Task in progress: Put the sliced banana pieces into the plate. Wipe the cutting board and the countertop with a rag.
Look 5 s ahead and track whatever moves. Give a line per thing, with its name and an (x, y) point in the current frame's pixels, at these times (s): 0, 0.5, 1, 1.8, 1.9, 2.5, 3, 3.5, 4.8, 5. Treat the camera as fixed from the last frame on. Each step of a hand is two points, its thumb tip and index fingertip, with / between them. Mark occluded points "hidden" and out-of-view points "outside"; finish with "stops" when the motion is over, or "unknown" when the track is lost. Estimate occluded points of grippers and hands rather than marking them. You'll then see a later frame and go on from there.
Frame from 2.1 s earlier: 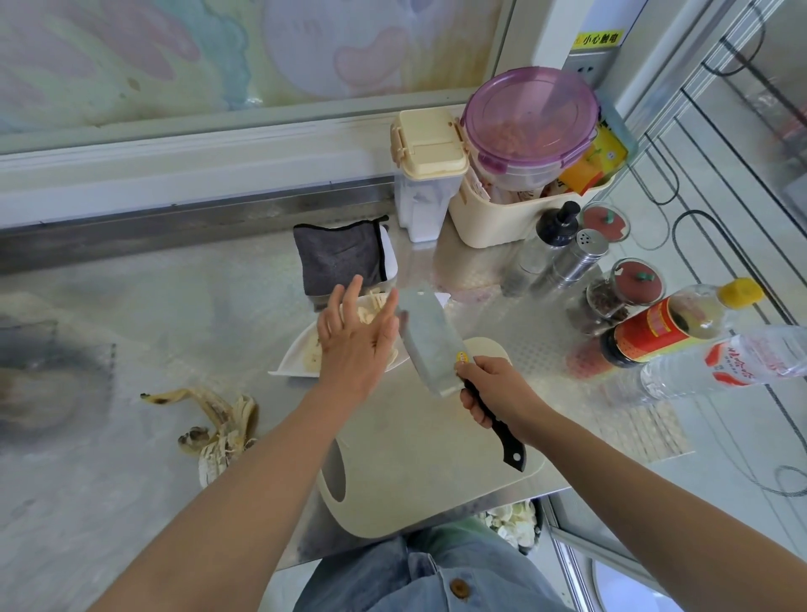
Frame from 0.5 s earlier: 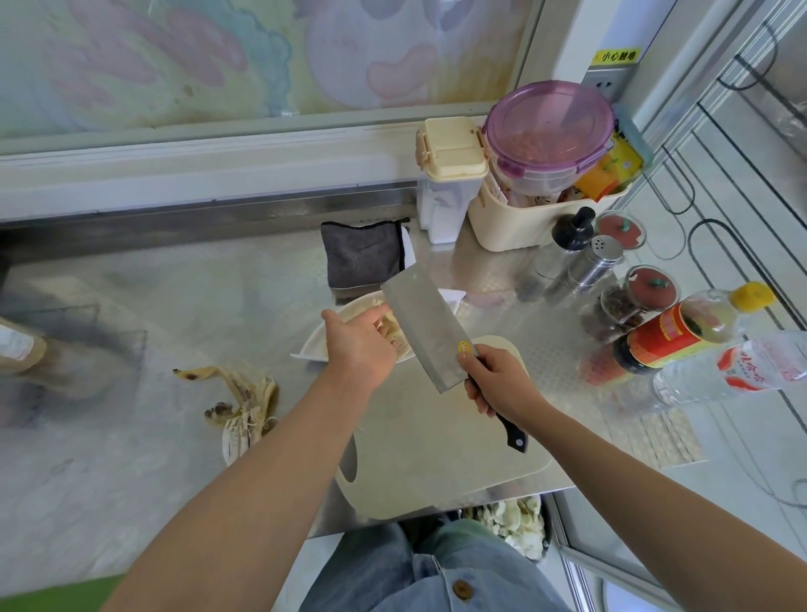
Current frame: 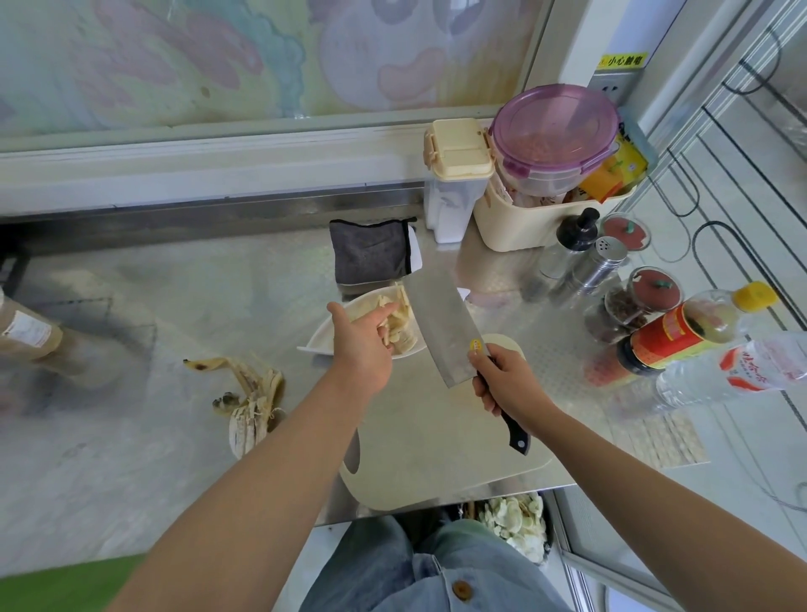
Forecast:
cleaver with black handle: (458, 350) (540, 342) (574, 389) (567, 389) stops
beige cutting board: (441, 427) (441, 427) (447, 417) (422, 427) stops
dark gray and red rag: (371, 251) (371, 251) (371, 251) (371, 251) (371, 251) (371, 251) (371, 251) (373, 246) (485, 385) (487, 364)
left hand: (342, 298)/(399, 300) (434, 366)/(436, 369) (450, 444)/(443, 386) (441, 500)/(431, 396) (434, 501)/(423, 398) (349, 369)/(346, 375) (349, 266)/(335, 276) (354, 242)/(355, 245) (337, 448)/(322, 421) (328, 453)/(312, 421)
right hand: (471, 347)/(476, 375) (547, 364)/(541, 374) (590, 401)/(582, 407) (512, 434)/(512, 380) (487, 457)/(485, 400) (467, 403)/(471, 393) (435, 378)/(455, 369) (438, 377)/(455, 371) (467, 419)/(483, 374) (497, 390)/(494, 361)

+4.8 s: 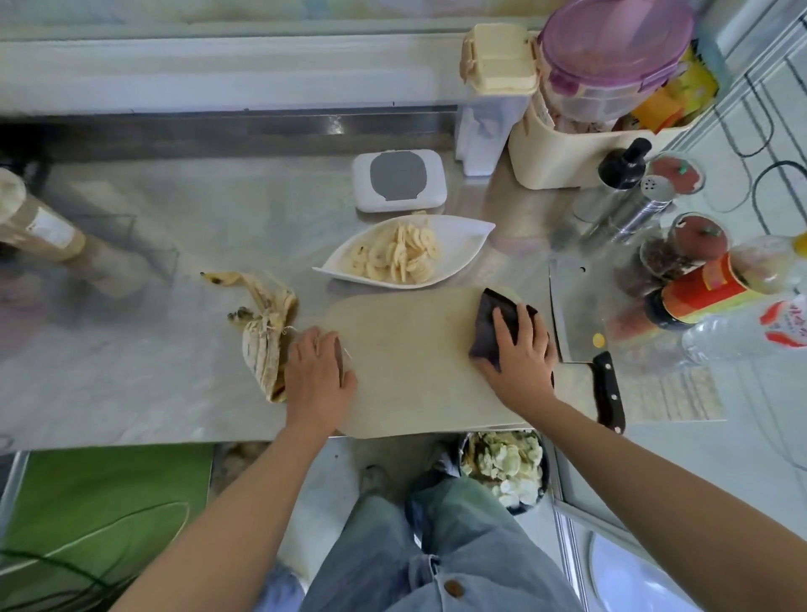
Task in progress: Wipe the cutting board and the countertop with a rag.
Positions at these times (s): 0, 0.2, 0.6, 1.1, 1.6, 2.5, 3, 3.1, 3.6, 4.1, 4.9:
beige cutting board: (426, 361) (426, 361) (392, 380) (425, 369) (432, 370) stops
dark gray and red rag: (499, 326) (503, 305) (438, 319) (471, 313) (382, 351) (375, 371) (413, 400) (421, 406) (440, 381) (491, 393) (476, 499)
left hand: (345, 370)/(332, 343) (336, 373)/(322, 342) (304, 363)/(286, 332) (317, 390)/(307, 375) (337, 414)/(314, 375) (363, 427)/(334, 348) (366, 431)/(333, 349) (366, 433)/(333, 349) (381, 448)/(374, 361) stops
right hand: (478, 356)/(499, 313) (512, 329)/(512, 301) (453, 342)/(448, 312) (494, 338)/(487, 310) (411, 359)/(390, 343) (403, 378)/(372, 380) (440, 399)/(414, 400) (451, 400)/(428, 391) (427, 387)/(429, 351) (512, 405)/(493, 373) (492, 419)/(472, 431)

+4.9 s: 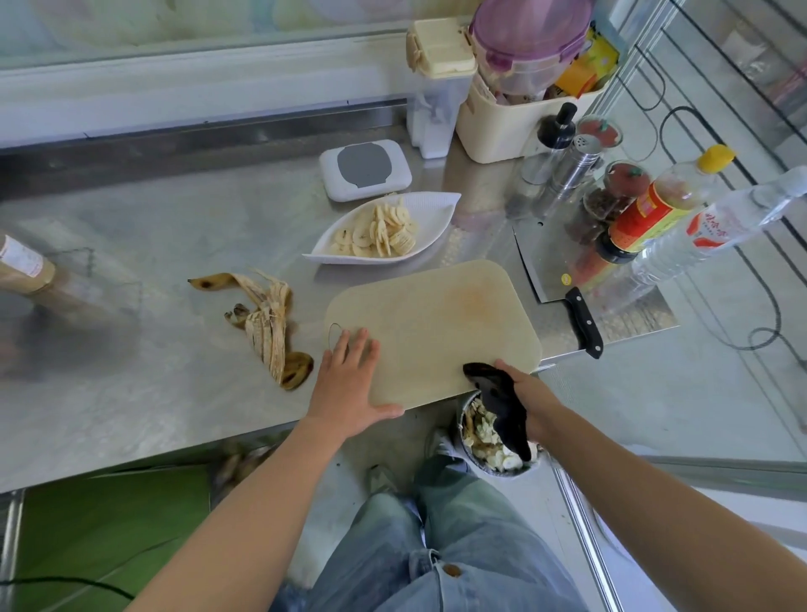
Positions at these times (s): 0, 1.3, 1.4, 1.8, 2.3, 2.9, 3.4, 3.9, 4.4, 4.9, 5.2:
beige cutting board: (431, 333) (145, 358) (145, 357) (148, 350) (148, 350) (148, 350) (167, 360) (166, 367) stops
dark gray and red rag: (502, 404) (402, 342) (404, 336) (397, 321) (401, 331) stops
banana peel: (267, 326) (267, 326) (267, 326) (267, 326) (272, 315) (252, 319) (281, 305) (314, 289) (353, 287) (454, 317) (503, 347)
left hand: (401, 401)/(375, 335) (92, 428)/(118, 441) (98, 427)/(112, 449) (194, 367)/(160, 367) (278, 328)/(259, 312) (229, 324)/(248, 319) (247, 373)/(196, 345) (245, 272)/(251, 260) (374, 311)/(372, 281) (447, 307)/(464, 306) (510, 327)/(516, 331)
right hand: (494, 358)/(478, 374) (378, 324)/(383, 317) (383, 323)/(387, 310) (384, 326)/(398, 291) (371, 313)/(358, 305) (255, 314)/(247, 304) (282, 284)/(268, 287) (313, 274)/(309, 277) (362, 266)/(358, 263) (488, 300)/(483, 282) (533, 357)/(525, 349)

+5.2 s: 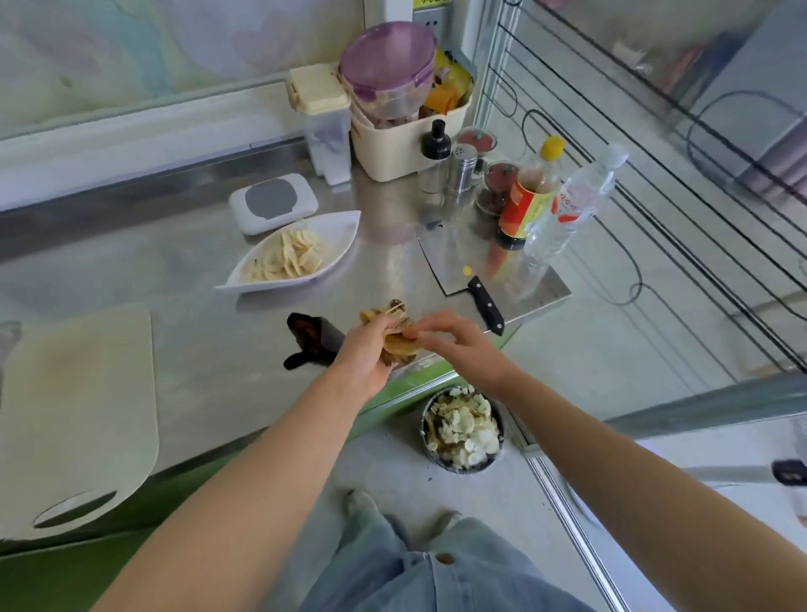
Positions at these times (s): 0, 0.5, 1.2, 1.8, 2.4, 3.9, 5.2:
cleaver with black handle: (458, 271) (458, 271) (458, 271) (458, 271) (458, 271) (425, 289) (405, 306)
dark gray and red rag: (317, 342) (317, 342) (317, 342) (317, 342) (317, 342) (377, 272) (339, 295)
banana peel: (397, 336) (486, 365) (508, 405) (481, 403) (467, 400) stops
left hand: (400, 317)/(409, 320) (480, 359)/(483, 366) (451, 395)/(459, 394) (460, 394)/(459, 398) (458, 380)/(463, 383) (383, 261)/(375, 268) (348, 283)/(326, 291)
right hand: (416, 338)/(409, 332) (486, 363)/(481, 355) (502, 400)/(515, 391) (476, 408)/(491, 397) (486, 393)/(475, 391) (444, 315)/(438, 293) (442, 340)/(416, 319)

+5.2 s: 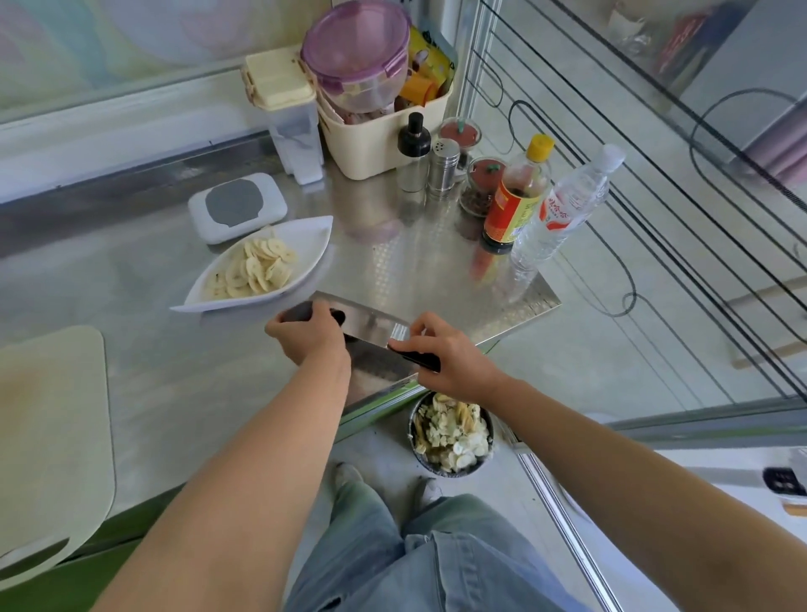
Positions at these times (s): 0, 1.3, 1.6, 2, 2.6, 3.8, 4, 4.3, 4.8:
cleaver with black handle: (378, 332) (413, 305) (457, 286) (473, 279) stops
dark gray and red rag: (309, 314) (366, 312) (331, 325) (325, 328) (390, 262) (358, 305) (376, 310) (407, 340) (411, 358)
left hand: (316, 304)/(293, 312) (358, 303)/(365, 304) (322, 316)/(325, 317) (322, 322)/(323, 323) (329, 313)/(330, 308) (338, 295)/(335, 305) (338, 289)/(344, 305) (394, 332)/(401, 337) (391, 321)/(400, 328)
right hand: (420, 367)/(391, 344) (442, 326)/(430, 318) (473, 304)/(466, 299) (494, 311)/(498, 286) (390, 265)/(386, 235) (346, 308)/(353, 282) (390, 296)/(380, 293) (430, 325)/(416, 330) (433, 351)/(426, 343)

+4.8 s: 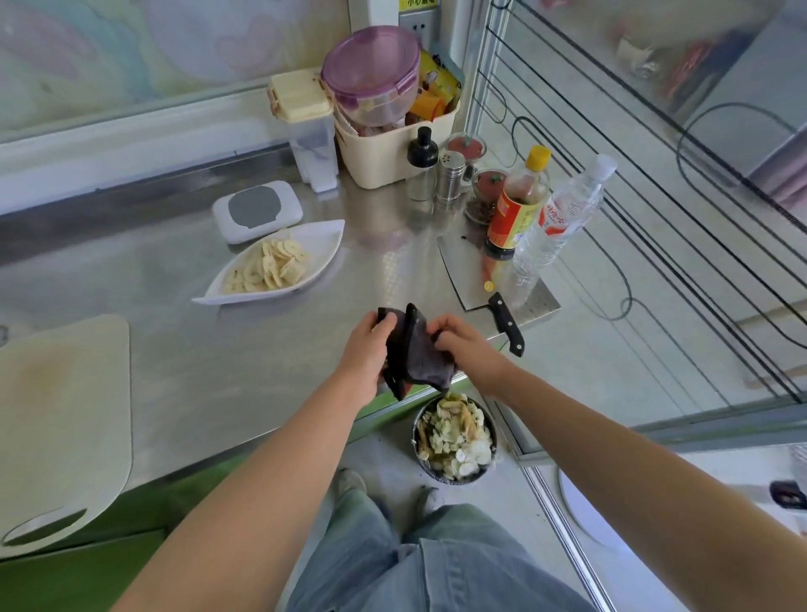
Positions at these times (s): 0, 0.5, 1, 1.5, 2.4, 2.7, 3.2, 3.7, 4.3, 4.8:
dark gray and red rag: (414, 352) (426, 362) (422, 355) (430, 379) (473, 385) (458, 390) (450, 341) (403, 289) (359, 342) (359, 290)
left hand: (395, 314)/(403, 320) (375, 312)/(387, 307) (388, 324)/(397, 312) (405, 373)/(407, 371) (438, 340)/(465, 371) (447, 359)/(456, 352) (383, 354)/(386, 360) (330, 374)/(315, 340) (315, 343)/(295, 323) (296, 339)/(279, 321)
right hand: (434, 343)/(427, 335) (471, 344)/(457, 338) (441, 329)/(442, 350) (463, 371)/(461, 366) (480, 365)/(462, 358) (478, 357)/(494, 335) (445, 326)/(461, 306) (395, 312)/(386, 284) (375, 353)/(350, 350) (370, 315)/(348, 306)

